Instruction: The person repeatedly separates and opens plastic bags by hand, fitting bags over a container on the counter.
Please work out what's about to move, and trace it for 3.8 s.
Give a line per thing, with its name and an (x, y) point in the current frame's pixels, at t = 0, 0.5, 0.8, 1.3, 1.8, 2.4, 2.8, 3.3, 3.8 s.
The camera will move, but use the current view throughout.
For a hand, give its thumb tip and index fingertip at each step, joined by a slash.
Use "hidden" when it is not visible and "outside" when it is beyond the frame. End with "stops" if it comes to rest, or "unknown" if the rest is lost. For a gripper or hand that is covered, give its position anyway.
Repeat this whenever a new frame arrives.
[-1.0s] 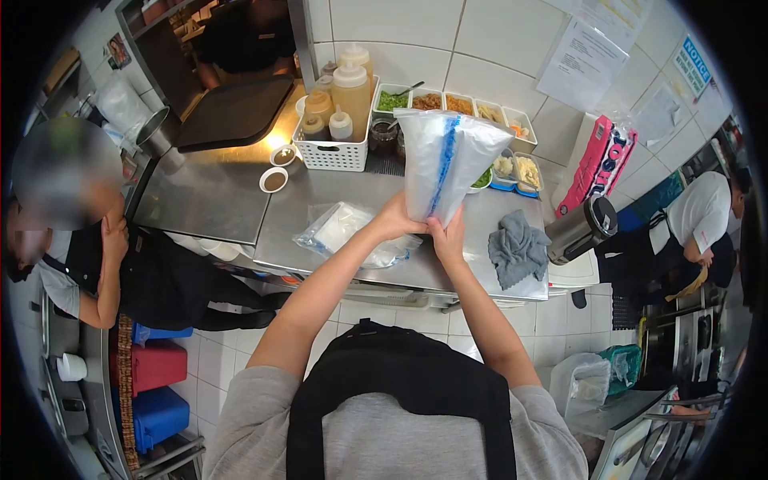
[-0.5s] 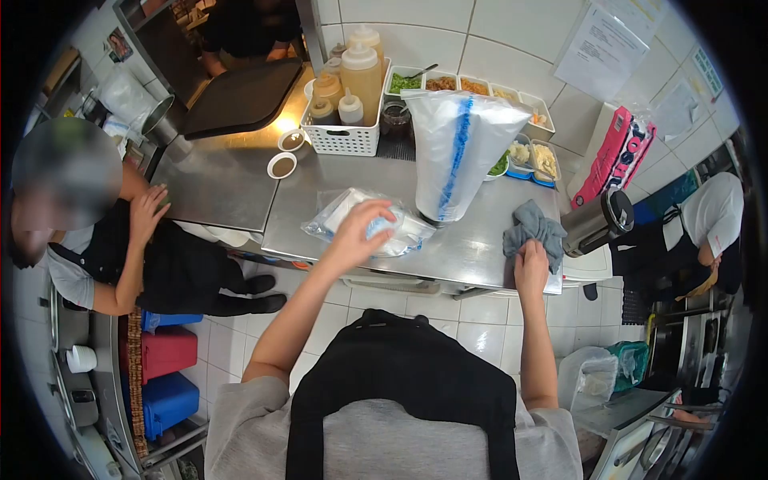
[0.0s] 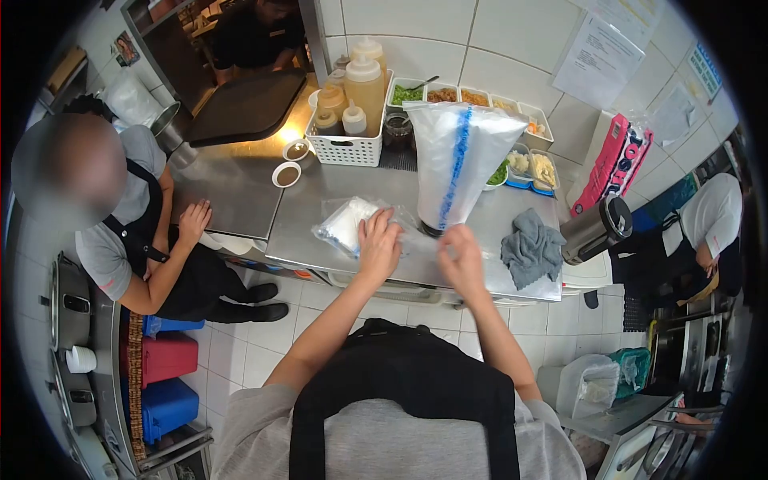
single clear plastic bag: (406, 234) (456, 268) (407, 251) (400, 269) (387, 274) (381, 259) (385, 249) (463, 257) (492, 199)
left hand: (399, 240)/(399, 232) (456, 241)/(457, 216) (405, 235)/(404, 236) (372, 248)/(373, 244) (404, 254)/(403, 234) (376, 226)/(370, 201) (376, 219)/(374, 189) (424, 212)/(417, 209) (426, 106)/(430, 113)
right hand: (447, 241)/(448, 238) (466, 225)/(465, 227) (457, 234)/(450, 217) (438, 270)/(439, 276) (418, 274)/(425, 273) (413, 260)/(417, 247) (398, 265)/(402, 256) (515, 233)/(512, 222) (511, 128)/(503, 124)

